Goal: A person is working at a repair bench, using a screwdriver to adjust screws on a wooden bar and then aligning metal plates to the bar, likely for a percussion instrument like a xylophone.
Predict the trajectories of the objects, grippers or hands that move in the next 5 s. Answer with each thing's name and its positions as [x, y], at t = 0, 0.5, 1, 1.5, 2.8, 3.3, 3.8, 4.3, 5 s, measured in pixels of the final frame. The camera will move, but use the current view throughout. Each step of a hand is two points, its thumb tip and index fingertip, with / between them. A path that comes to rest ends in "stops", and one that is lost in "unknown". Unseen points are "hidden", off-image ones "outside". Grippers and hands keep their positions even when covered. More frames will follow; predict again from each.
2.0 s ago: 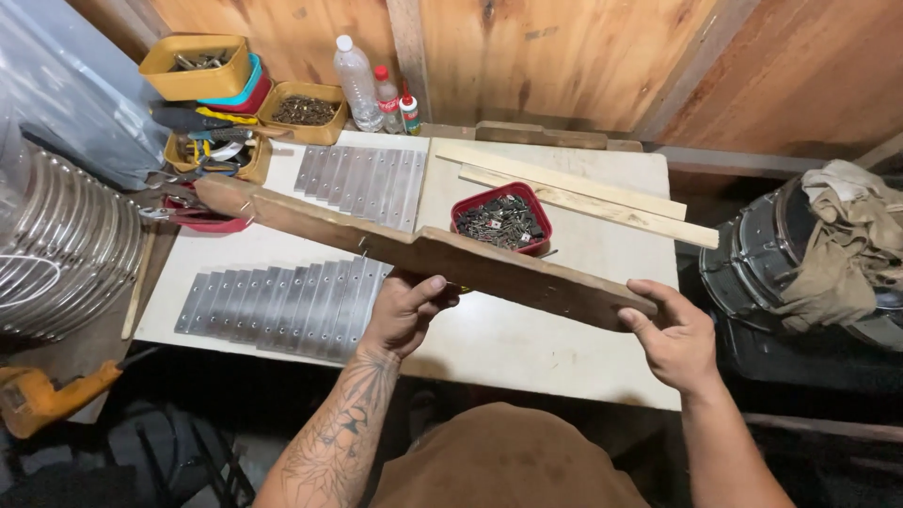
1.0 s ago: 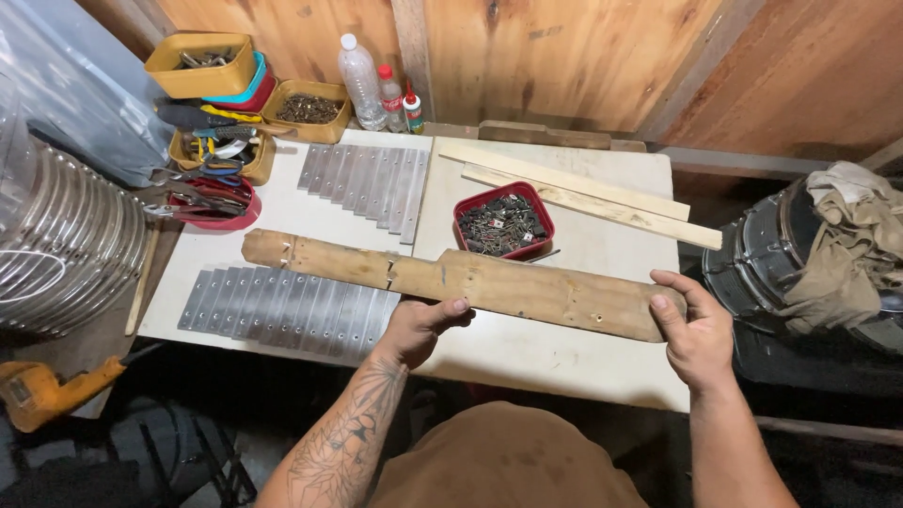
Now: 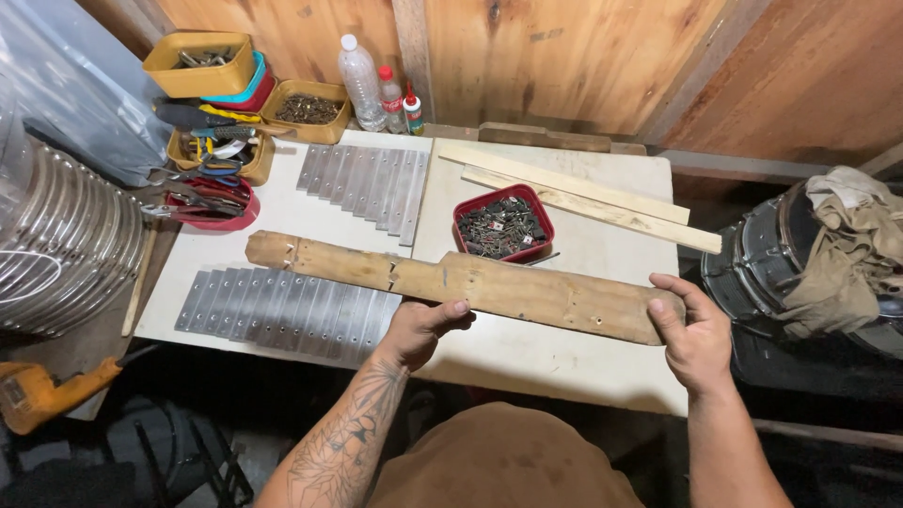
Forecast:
long stepped wooden bar: [459, 284] [452, 280] [448, 280] [411, 282] [321, 324] [328, 322] [342, 313] stops
left hand: [465, 309]/[463, 298] [462, 302]/[460, 292] [450, 281]/[455, 284] [420, 288]/[427, 280] [309, 334]/[319, 338] [312, 329]/[317, 340] [330, 331]/[332, 334] [322, 329]/[323, 338] [346, 336]/[343, 323]
right hand: [656, 298]/[661, 274] [635, 309]/[649, 280] [615, 325]/[640, 277] [577, 320]/[563, 304] [460, 308]/[463, 284] [476, 306]/[475, 280] [495, 301]/[496, 279] [510, 291]/[510, 292] [498, 310]/[498, 284]

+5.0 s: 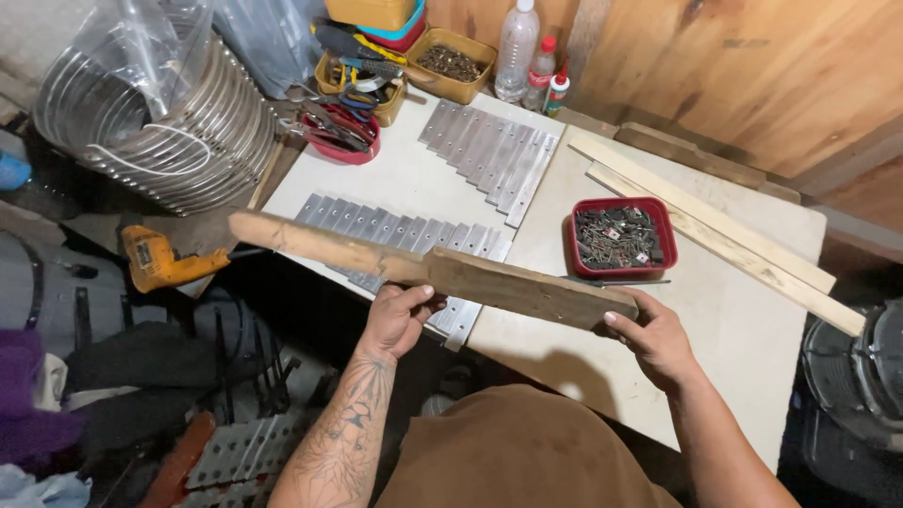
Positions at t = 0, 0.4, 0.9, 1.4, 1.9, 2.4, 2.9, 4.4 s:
long stepped wooden bar: [437, 271] [461, 284] [509, 271] [585, 168] [818, 364] [888, 453] [858, 421] [860, 449]
long metal plate with two holes: [532, 179] [532, 179] [532, 179] [532, 179] [532, 179] [532, 179] [523, 159] [657, 339]
left hand: [432, 293]/[432, 280] [469, 288]/[458, 266] [498, 280]/[504, 260] [598, 256]/[585, 236] [607, 231]/[600, 217] [524, 224]/[504, 224] [508, 193]/[492, 182] [558, 318]/[561, 297]
right hand: [601, 316]/[604, 289] [636, 332]/[643, 311] [680, 363]/[683, 362] [611, 397]/[637, 361] [733, 370]/[743, 349] [786, 420]/[812, 405] [746, 391]/[773, 381] [737, 424]/[745, 403]

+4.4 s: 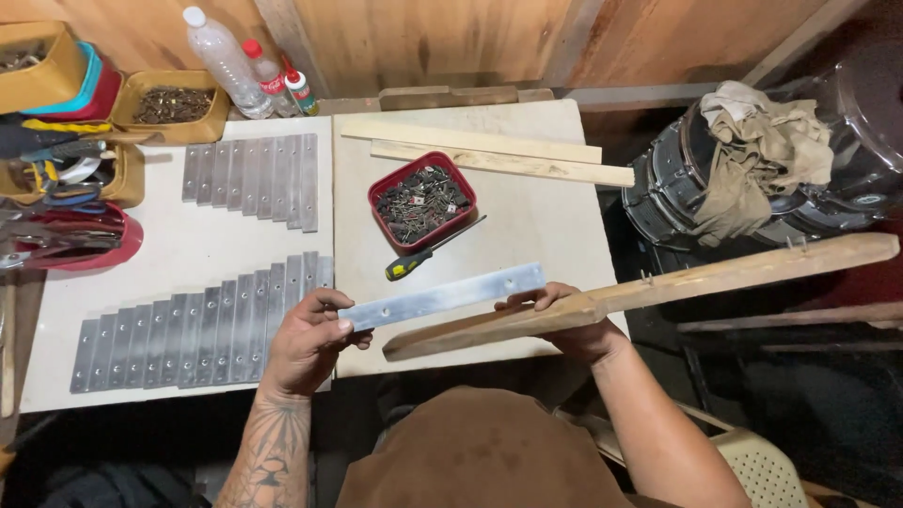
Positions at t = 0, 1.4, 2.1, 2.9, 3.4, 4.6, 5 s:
long stepped wooden bar: [621, 298] [609, 294] [586, 266] [581, 270] [588, 287] stops
long metal plate with two holes: [442, 296] [482, 324] [468, 295] [478, 287] stops
left hand: [352, 325]/[347, 304] [456, 378]/[453, 318] [439, 333]/[434, 294] [444, 319]/[445, 287] [449, 319]/[452, 287] [388, 294]/[389, 280] [394, 302]/[393, 287]
right hand: [540, 328]/[539, 306] [565, 311]/[524, 289] [522, 312]/[521, 284] [515, 310]/[519, 273] [535, 291]/[521, 276] [558, 302]/[577, 258] [559, 285]/[573, 261]

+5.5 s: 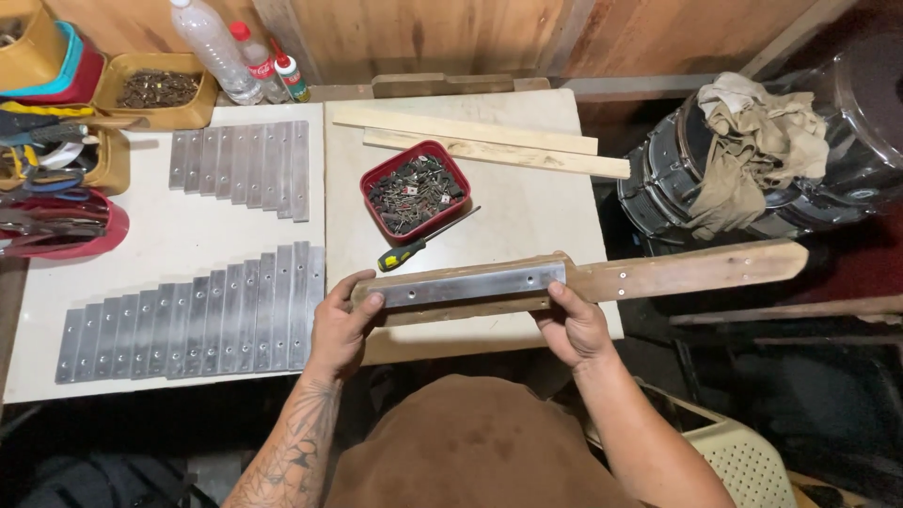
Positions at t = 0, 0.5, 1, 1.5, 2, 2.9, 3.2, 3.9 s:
long stepped wooden bar: [584, 284] [588, 283] [589, 285] [592, 287] [568, 276] stops
long metal plate with two holes: [468, 286] [470, 293] [461, 299] [464, 297] [457, 272] [460, 275] [462, 275] [468, 270]
left hand: [377, 293]/[367, 273] [378, 301]/[367, 274] [365, 310]/[355, 283] [370, 310]/[360, 280] [372, 282]/[364, 282] [365, 296]/[363, 274] [381, 308]/[371, 275] [383, 296]/[380, 272]
right hand: [550, 285]/[555, 258] [552, 299]/[563, 268] [547, 308]/[557, 270] [550, 304]/[557, 263] [556, 266]/[552, 243] [548, 269]/[553, 249] [552, 268]/[556, 251] [566, 258]/[557, 252]

